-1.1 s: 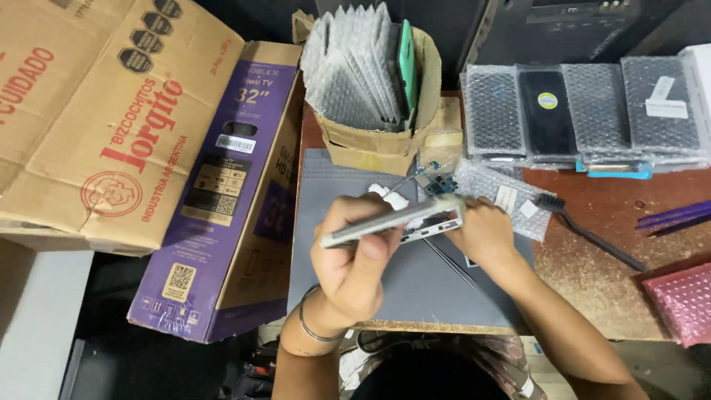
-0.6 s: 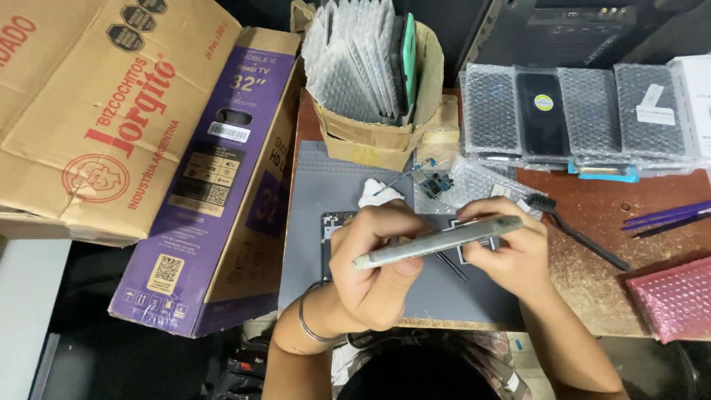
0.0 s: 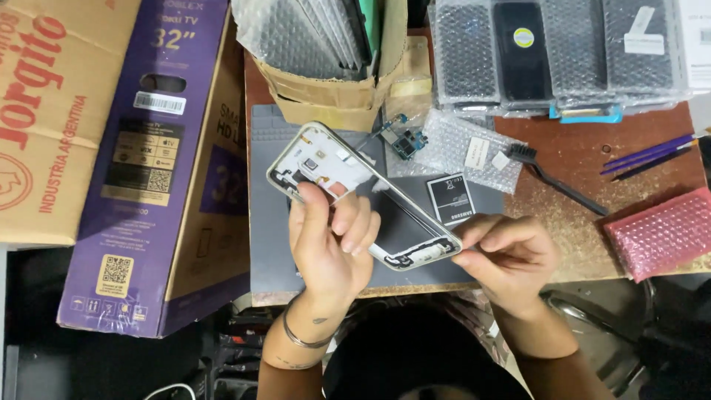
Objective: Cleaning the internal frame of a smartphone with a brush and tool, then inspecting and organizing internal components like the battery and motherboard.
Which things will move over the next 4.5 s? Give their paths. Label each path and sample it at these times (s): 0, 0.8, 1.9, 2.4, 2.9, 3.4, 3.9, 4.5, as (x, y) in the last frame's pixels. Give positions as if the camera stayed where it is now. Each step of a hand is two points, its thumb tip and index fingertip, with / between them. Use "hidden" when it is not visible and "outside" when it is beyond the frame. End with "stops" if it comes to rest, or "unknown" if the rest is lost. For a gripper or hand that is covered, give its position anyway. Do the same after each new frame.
silver and white smartphone frame: (362, 197) (402, 215) (393, 214) (360, 242) (379, 251) (420, 257) (427, 255) (454, 263)
tiny black phone part: hidden (450, 263) hidden (462, 258) (469, 260) (472, 258) (468, 250) hidden
left hand: (301, 186)/(340, 191) (363, 195)/(384, 196) (342, 203)/(367, 201) (293, 256)/(348, 254) (342, 259)/(373, 255) (405, 260)/(417, 261) (373, 258)/(429, 265) (435, 267)/(455, 251)
right hand: (459, 254)/(490, 250) (447, 269)/(483, 257) (458, 261)/(489, 258) (467, 263)/(507, 254) (473, 267)/(504, 267) (468, 265)/(497, 261) (464, 257)/(492, 254) (480, 252)/(496, 249)

